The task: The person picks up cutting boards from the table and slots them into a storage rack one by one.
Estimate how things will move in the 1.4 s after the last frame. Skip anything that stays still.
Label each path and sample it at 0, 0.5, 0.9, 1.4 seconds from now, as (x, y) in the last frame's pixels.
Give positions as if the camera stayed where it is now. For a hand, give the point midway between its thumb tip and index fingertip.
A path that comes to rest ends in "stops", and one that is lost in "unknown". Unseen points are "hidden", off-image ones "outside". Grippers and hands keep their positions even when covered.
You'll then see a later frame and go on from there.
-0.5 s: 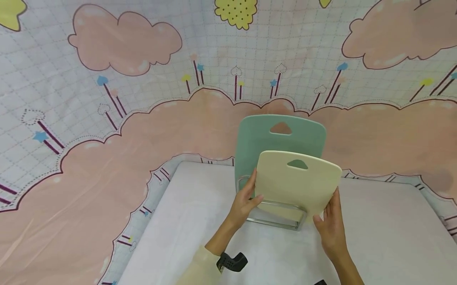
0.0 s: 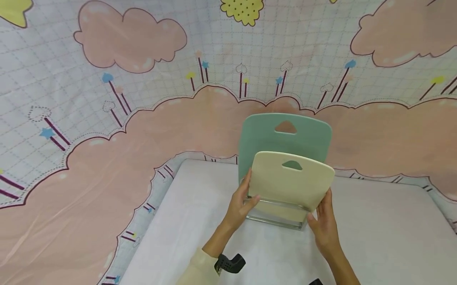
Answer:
small cream cutting board: (288, 186) (281, 192) stops
left hand: (250, 182) (245, 185) stops

